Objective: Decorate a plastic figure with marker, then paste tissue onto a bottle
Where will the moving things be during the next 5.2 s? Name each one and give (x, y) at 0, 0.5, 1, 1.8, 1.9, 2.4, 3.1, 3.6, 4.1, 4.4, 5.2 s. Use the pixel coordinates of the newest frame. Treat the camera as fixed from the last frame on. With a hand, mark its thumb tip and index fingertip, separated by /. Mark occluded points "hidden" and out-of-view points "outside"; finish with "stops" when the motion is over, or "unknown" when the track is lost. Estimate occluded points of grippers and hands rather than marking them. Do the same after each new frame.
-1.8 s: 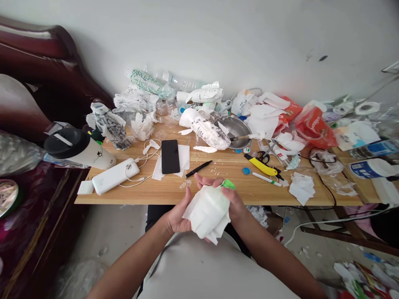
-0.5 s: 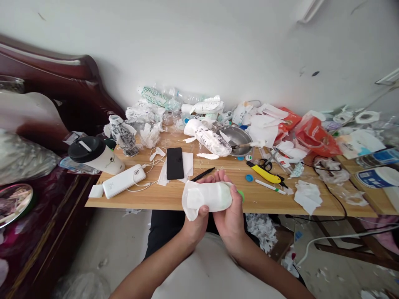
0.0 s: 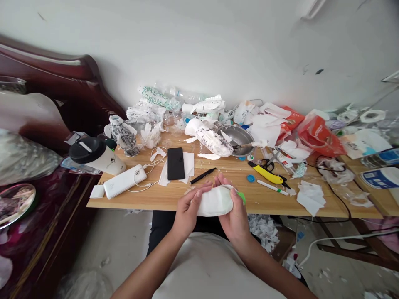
tissue-covered bottle with green cap: (216, 201) (216, 206) (220, 198) (216, 212) (217, 213) (210, 210) (206, 215) (192, 204) (214, 207) (209, 219) (187, 201)
brush with tissue-wrapped handle: (251, 145) (251, 145) (251, 145) (251, 145) (251, 145) (251, 145) (251, 145) (251, 145) (251, 145) (251, 145) (250, 130)
left hand: (202, 192)/(212, 188) (213, 205)/(214, 193) (187, 208)/(189, 175) (216, 225)/(213, 195) (220, 230)/(216, 196) (219, 227)/(212, 202) (220, 244)/(208, 199) (200, 208)/(190, 190) (193, 200)/(200, 189) (199, 194)/(212, 198) (183, 187)/(193, 180)
right hand: (233, 188)/(224, 178) (239, 195)/(230, 180) (241, 182)/(235, 185) (232, 194)/(227, 199) (227, 194)/(222, 199) (221, 196)/(220, 176) (203, 198)/(198, 186) (206, 202)/(199, 181) (224, 185)/(210, 185) (222, 188)/(213, 191) (243, 131)/(245, 134)

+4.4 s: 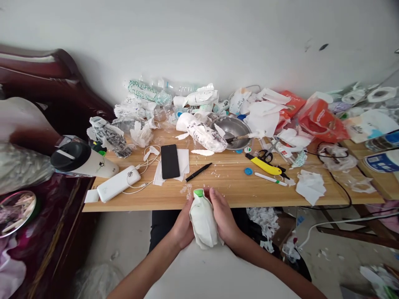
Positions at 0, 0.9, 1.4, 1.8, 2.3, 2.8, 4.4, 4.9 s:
tissue-covered bottle with green cap: (203, 218) (180, 201) (185, 194) (187, 190) (188, 184) (188, 182) hidden (186, 194)
brush with tissue-wrapped handle: (248, 136) (245, 121) (234, 125) (238, 129) (247, 127) (312, 139) (200, 221) (207, 222)
left hand: (192, 193)/(207, 196) (176, 186)/(186, 179) (179, 183)/(189, 176) (178, 179)/(191, 172) (182, 173)/(189, 162) (177, 170)/(191, 164) unknown
right hand: (215, 185)/(208, 189) (237, 123)/(240, 125) (231, 125)/(230, 123) (237, 126)/(237, 127) (242, 127)/(243, 130) (304, 137)/(297, 140) (212, 218)/(193, 211) (219, 223)/(196, 218)

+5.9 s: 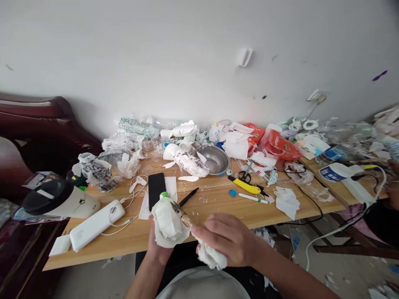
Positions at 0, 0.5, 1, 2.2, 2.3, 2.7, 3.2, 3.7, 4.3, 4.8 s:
tissue-covered bottle with green cap: (168, 220) (171, 242) (172, 280) (178, 277) (177, 277) (173, 275) (169, 278) (166, 278) (174, 283) (171, 283)
brush with tissue-wrapped handle: (198, 238) (211, 279) outside outside outside outside outside outside outside outside
left hand: (156, 211)/(169, 206) (161, 221)/(174, 221) (164, 251)/(175, 250) (169, 254)/(177, 256) unknown
right hand: (203, 246)/(192, 230) (216, 285)/(205, 270) outside outside outside outside outside outside outside outside

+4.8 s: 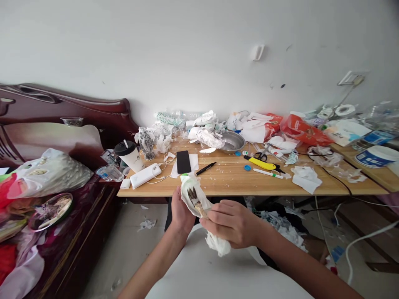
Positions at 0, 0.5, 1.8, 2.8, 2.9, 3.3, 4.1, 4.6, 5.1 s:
tissue-covered bottle with green cap: (193, 194) (192, 193) (193, 179) (190, 184) (191, 185) (189, 185) (173, 187) (171, 200) (174, 201)
brush with tissue-wrapped handle: (208, 223) (219, 219) (215, 206) (211, 209) (218, 207) (204, 204) (246, 137) (242, 142) (242, 142)
left hand: (183, 186)/(191, 185) (175, 188)/(186, 181) (176, 176)/(185, 170) (175, 182)/(185, 176) (175, 182)/(185, 176) (175, 182)/(185, 175) (160, 185)/(171, 172) (156, 197)/(165, 183) (161, 197)/(173, 186)
right hand: (214, 228)/(203, 222) (220, 225)/(209, 213) (212, 209)/(207, 193) (211, 207)/(202, 200) (215, 204)/(207, 193) (206, 202)/(195, 196) (243, 133)/(252, 131) (176, 163)/(186, 153) (179, 164)/(185, 152)

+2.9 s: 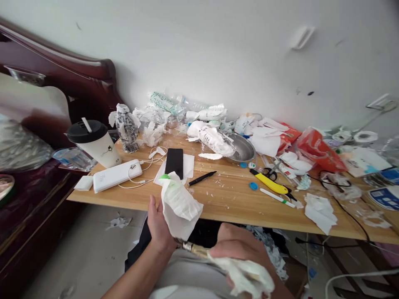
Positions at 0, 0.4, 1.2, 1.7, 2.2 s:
tissue-covered bottle with green cap: (179, 202) (177, 203) (151, 209) (145, 227) (150, 227)
brush with tissue-wrapped handle: (219, 262) (195, 248) (260, 148) (253, 153) (253, 153)
left hand: (157, 196)/(173, 187) (157, 196)/(174, 188) (133, 199)/(152, 186) (124, 215)/(140, 199) (132, 215)/(152, 203)
right hand: (224, 285)/(209, 250) (205, 273)/(185, 245) (261, 142)/(272, 143) (164, 164)/(179, 153) (168, 166)/(179, 151)

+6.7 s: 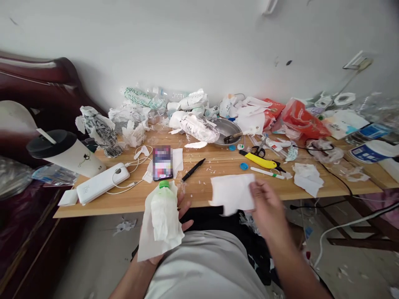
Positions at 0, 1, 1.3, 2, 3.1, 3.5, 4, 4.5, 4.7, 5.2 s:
tissue-covered bottle with green cap: (164, 213) (168, 211) (165, 207) (161, 196) (203, 190) (201, 193) (169, 208) (181, 208) (178, 208) (178, 202)
white tissue sheet: (233, 193) (206, 215) (205, 210) (200, 194) (232, 184) (229, 188) (229, 188) (226, 183) (202, 199) (202, 202)
white tissue sheet: hidden hidden hidden hidden (250, 175) (279, 157) (274, 161) stops
left hand: (158, 203)/(170, 190) (157, 204)/(170, 191) (149, 201)/(166, 187) (149, 197)/(170, 182) (189, 178)/(212, 174) (188, 179)/(206, 171) (158, 194)/(171, 182) (158, 196)/(182, 187) (161, 196)/(188, 189) (162, 196)/(183, 186)
right hand: (255, 180)/(250, 180) (223, 215)/(213, 209) unknown

